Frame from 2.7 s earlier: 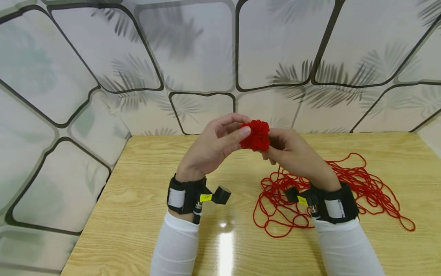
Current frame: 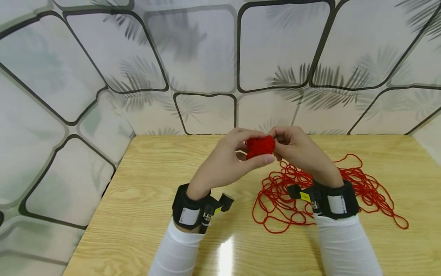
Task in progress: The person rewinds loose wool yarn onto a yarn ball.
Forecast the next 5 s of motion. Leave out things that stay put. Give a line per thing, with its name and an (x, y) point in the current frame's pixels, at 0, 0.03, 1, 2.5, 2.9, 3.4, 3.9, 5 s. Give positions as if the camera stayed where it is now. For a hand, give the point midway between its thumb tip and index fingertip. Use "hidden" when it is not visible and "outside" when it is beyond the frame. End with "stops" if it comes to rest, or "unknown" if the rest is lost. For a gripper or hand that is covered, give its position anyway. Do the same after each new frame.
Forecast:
red yarn ball: (260, 146) (260, 147) (244, 129) (253, 161) (242, 137) (245, 140) (247, 158) (246, 143)
left hand: (267, 148) (267, 147) (242, 125) (255, 157) (243, 132) (244, 134) (250, 156) (242, 136)
right hand: (266, 144) (266, 144) (253, 152) (263, 147) (256, 154) (251, 159) (256, 149) (249, 156)

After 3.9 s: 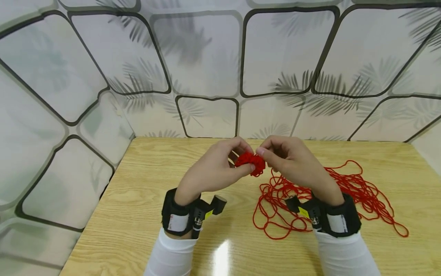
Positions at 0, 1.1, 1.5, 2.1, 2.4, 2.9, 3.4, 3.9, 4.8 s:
red yarn ball: (251, 163) (250, 148) (255, 162) (247, 139) (244, 128) (242, 132) (260, 167) (250, 140) (251, 144)
left hand: (253, 161) (247, 142) (253, 159) (245, 136) (240, 125) (242, 124) (257, 156) (248, 135) (250, 135)
right hand: (259, 155) (252, 162) (263, 153) (258, 157) (254, 159) (261, 155) (262, 152) (262, 156) (269, 148)

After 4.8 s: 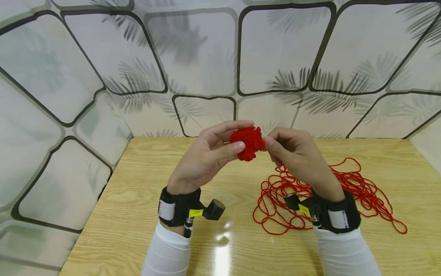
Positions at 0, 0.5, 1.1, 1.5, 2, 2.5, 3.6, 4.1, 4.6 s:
red yarn ball: (247, 143) (251, 147) (252, 156) (247, 139) (256, 160) (258, 169) (244, 128) (251, 144) (253, 165)
left hand: (246, 134) (246, 134) (252, 149) (243, 134) (256, 153) (262, 164) (237, 121) (249, 137) (255, 158)
right hand: (265, 147) (261, 149) (261, 147) (257, 150) (267, 136) (261, 144) (253, 156) (254, 150) (263, 149)

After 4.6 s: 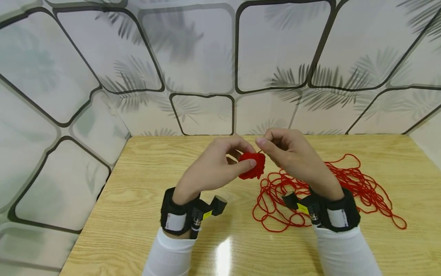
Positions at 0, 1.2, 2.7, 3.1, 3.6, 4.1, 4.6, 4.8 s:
red yarn ball: (252, 165) (249, 160) (251, 161) (245, 141) (251, 169) (251, 160) (239, 140) (241, 130)
loose red yarn: (320, 192) (310, 196) (276, 202) stops
left hand: (254, 158) (250, 150) (246, 145) (243, 134) (250, 154) (247, 149) (239, 134) (235, 128)
right hand: (262, 148) (261, 149) (259, 156) (258, 159) (261, 154) (254, 166) (258, 169) (253, 169)

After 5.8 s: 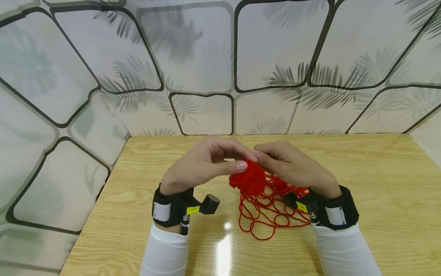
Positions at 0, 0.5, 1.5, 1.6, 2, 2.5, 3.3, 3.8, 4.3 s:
red yarn ball: (249, 178) (245, 134) (250, 163) (247, 157) (244, 136) (244, 128) (244, 142) (250, 143) (243, 140)
left hand: (248, 157) (240, 126) (256, 153) (255, 153) (245, 131) (239, 124) (244, 136) stops
right hand: (256, 162) (256, 163) (259, 153) (257, 152) (251, 157) stops

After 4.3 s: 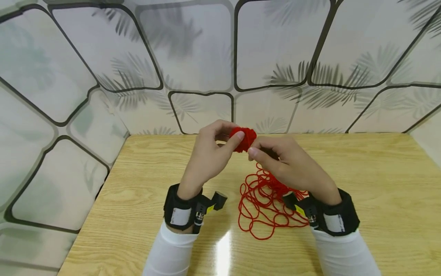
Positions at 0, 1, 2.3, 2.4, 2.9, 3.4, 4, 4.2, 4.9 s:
red yarn ball: (243, 140) (242, 136) (249, 169) (247, 168) (245, 133) (246, 167) (238, 134) (245, 162) (232, 121)
left hand: (243, 133) (237, 128) (250, 158) (250, 159) (239, 125) (251, 162) (237, 128) (248, 152) (229, 114)
right hand: (252, 158) (252, 161) (259, 158) (258, 158) (249, 163) (260, 148) (244, 164) (249, 152) (250, 160)

